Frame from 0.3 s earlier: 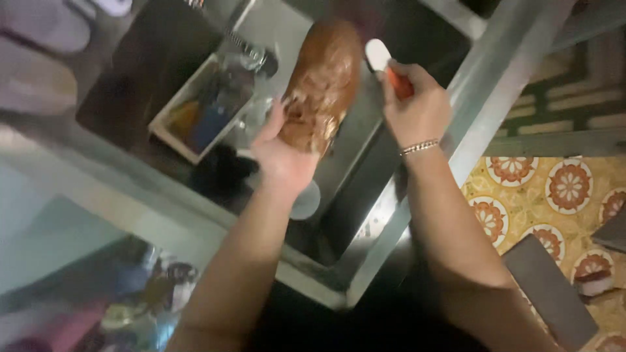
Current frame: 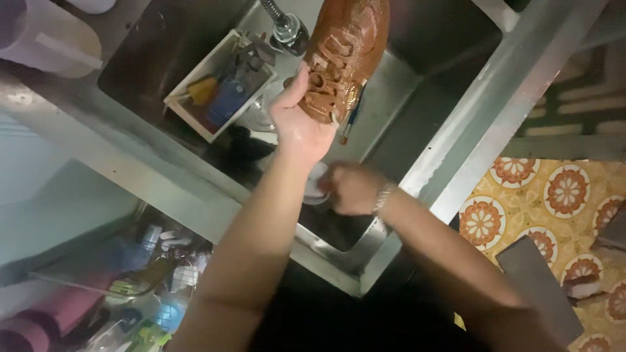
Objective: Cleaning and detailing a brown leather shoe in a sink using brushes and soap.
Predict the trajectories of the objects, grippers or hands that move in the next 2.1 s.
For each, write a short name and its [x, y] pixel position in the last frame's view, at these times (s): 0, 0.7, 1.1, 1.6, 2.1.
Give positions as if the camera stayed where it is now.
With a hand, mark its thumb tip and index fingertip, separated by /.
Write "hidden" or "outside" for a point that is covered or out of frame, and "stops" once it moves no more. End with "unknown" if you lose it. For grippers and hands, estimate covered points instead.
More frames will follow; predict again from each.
brown leather shoe: [342, 54] [367, 67] [373, 94] [363, 91] [365, 95]
orange-handled brush with white head: [323, 182] [385, 163] [463, 90] [480, 90] [414, 128]
left hand: [299, 67]/[326, 49] [383, 109]/[387, 80] [394, 137]/[398, 116] [388, 142]/[393, 128] [382, 150]/[383, 140]
right hand: [337, 196]/[324, 185] [385, 178]/[381, 160] [463, 99]/[482, 92] [451, 112]/[463, 103] [442, 127]/[454, 117]

